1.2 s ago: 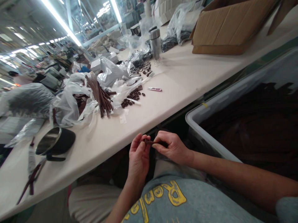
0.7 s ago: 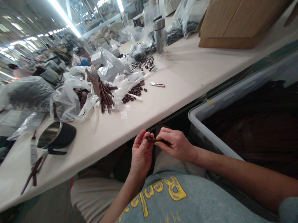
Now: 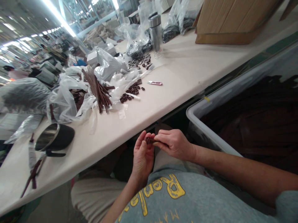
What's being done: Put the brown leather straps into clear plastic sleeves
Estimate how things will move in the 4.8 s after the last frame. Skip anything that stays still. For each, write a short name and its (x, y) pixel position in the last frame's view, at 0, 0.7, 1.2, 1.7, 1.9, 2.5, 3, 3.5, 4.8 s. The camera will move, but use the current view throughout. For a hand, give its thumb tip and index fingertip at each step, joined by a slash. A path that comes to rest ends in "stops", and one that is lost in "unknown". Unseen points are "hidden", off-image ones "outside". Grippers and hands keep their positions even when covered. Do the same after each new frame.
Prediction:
brown leather strap in clear sleeve: (159, 142) (154, 143) (169, 153) (184, 130) (190, 133) (194, 132) (186, 132) (188, 132) (206, 124)
small brown leather loop: (149, 141) (150, 142) (169, 116) (207, 81) (220, 88) hidden hidden hidden hidden
left hand: (144, 140)/(143, 133) (144, 143)/(141, 135) (165, 158)/(158, 139) (152, 156)/(154, 156) (151, 157)/(151, 160) (152, 157)/(155, 160) (148, 151)/(152, 159) (151, 150)/(154, 155) (130, 100)/(132, 99)
right hand: (154, 143)/(156, 146) (152, 144)/(156, 150) (170, 117)/(171, 128) (205, 78)/(204, 90) (221, 85)/(219, 95) (160, 151)/(163, 153) (151, 153)/(150, 149) (152, 151)/(155, 151) (159, 132)/(162, 134)

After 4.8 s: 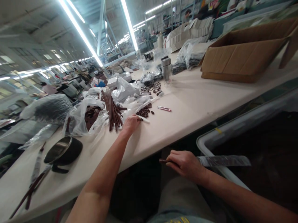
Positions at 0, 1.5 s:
brown leather strap in clear sleeve: (219, 161) (219, 172)
small brown leather loop: (139, 118) (160, 169)
left hand: (139, 122)/(141, 122) (158, 168)/(155, 166)
right hand: (167, 162)/(170, 164) (164, 172)/(164, 170)

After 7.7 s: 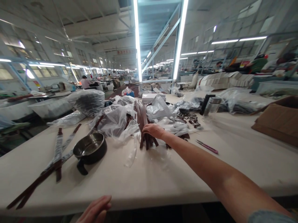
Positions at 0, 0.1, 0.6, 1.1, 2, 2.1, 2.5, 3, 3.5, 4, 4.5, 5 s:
brown leather strap: (143, 127) (144, 126) hidden hidden outside outside outside outside outside outside outside outside
small brown leather loop: hidden hidden hidden hidden hidden hidden hidden hidden hidden hidden (198, 147) (207, 160)

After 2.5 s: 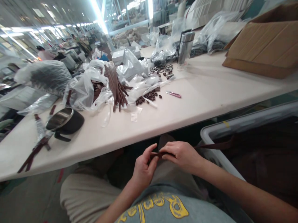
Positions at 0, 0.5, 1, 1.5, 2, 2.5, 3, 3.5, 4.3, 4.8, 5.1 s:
brown leather strap: (210, 146) (203, 149) (204, 147) (205, 145) (224, 141) (228, 140) (223, 143) (219, 144) (217, 147) (219, 153) (216, 150)
small brown leather loop: hidden hidden hidden hidden (162, 95) (164, 103) (168, 135) (171, 135) (162, 140) (162, 142) (167, 141)
left hand: (157, 157)/(156, 146) (156, 149)/(151, 138) (160, 154)/(161, 148) (162, 154)/(165, 152) (160, 99)/(165, 97) (165, 100)/(164, 100) (167, 130)/(166, 131) (169, 135)/(170, 132) (160, 137)/(159, 136) (159, 139)/(157, 139) (155, 137)/(153, 136)
right hand: (162, 156)/(159, 154) (160, 153)/(157, 148) (163, 152)/(162, 152) (165, 150)/(167, 154) (176, 132)/(175, 136) (183, 127)/(178, 128) (176, 138)/(173, 138) (175, 138)/(172, 137) (166, 145)/(167, 140) (164, 148)/(168, 145) (164, 145)/(169, 143)

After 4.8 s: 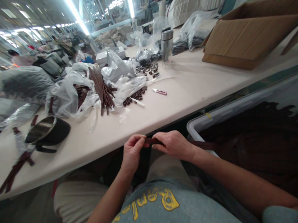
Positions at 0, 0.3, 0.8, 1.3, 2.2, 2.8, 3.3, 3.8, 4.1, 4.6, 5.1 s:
brown leather strap: (200, 145) (198, 142) (201, 148) (195, 143) (197, 146) (174, 131) (184, 127) (199, 120) (191, 124) (171, 144) (173, 134)
clear plastic sleeve: hidden hidden hidden hidden hidden hidden hidden hidden (136, 93) (141, 109) (151, 111)
small brown leather loop: (150, 141) (155, 139) (156, 144) (154, 139) hidden hidden hidden hidden hidden hidden hidden
left hand: (145, 139)/(144, 138) (141, 137)/(140, 137) (156, 148)/(155, 140) (143, 136)/(144, 135) (148, 143)/(148, 138) (135, 138)/(134, 134) (142, 165)/(145, 160) (143, 107)/(142, 99) (141, 103)/(142, 105) (152, 138)/(156, 137) (123, 125)/(119, 131)
right hand: (153, 146)/(157, 143) (152, 144)/(157, 141) (153, 147)/(157, 148) (154, 145)/(156, 141) (154, 149)/(159, 146) (152, 159)/(145, 150) (203, 96)/(196, 95) (193, 99)/(190, 100) (182, 106)/(179, 108) (157, 126)/(155, 136) (161, 125)/(164, 131)

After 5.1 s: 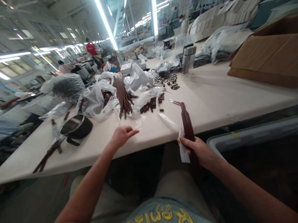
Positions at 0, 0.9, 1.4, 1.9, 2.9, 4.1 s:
brown leather strap: (192, 149) (186, 148) (189, 152) (189, 149) (175, 152) (174, 152)
clear plastic sleeve: (169, 121) (166, 123) (169, 125) (172, 127) (182, 126) (173, 123)
left hand: (139, 131)/(134, 136) (137, 133)/(128, 130) (135, 128)/(132, 129) (184, 159)/(183, 162) (145, 119)/(148, 123) (144, 117)/(146, 120)
right hand: (179, 138)/(181, 144) (173, 140)/(176, 146) (175, 140)/(176, 145) (175, 143)/(176, 147) (175, 156)/(182, 165) (171, 153)/(176, 161)

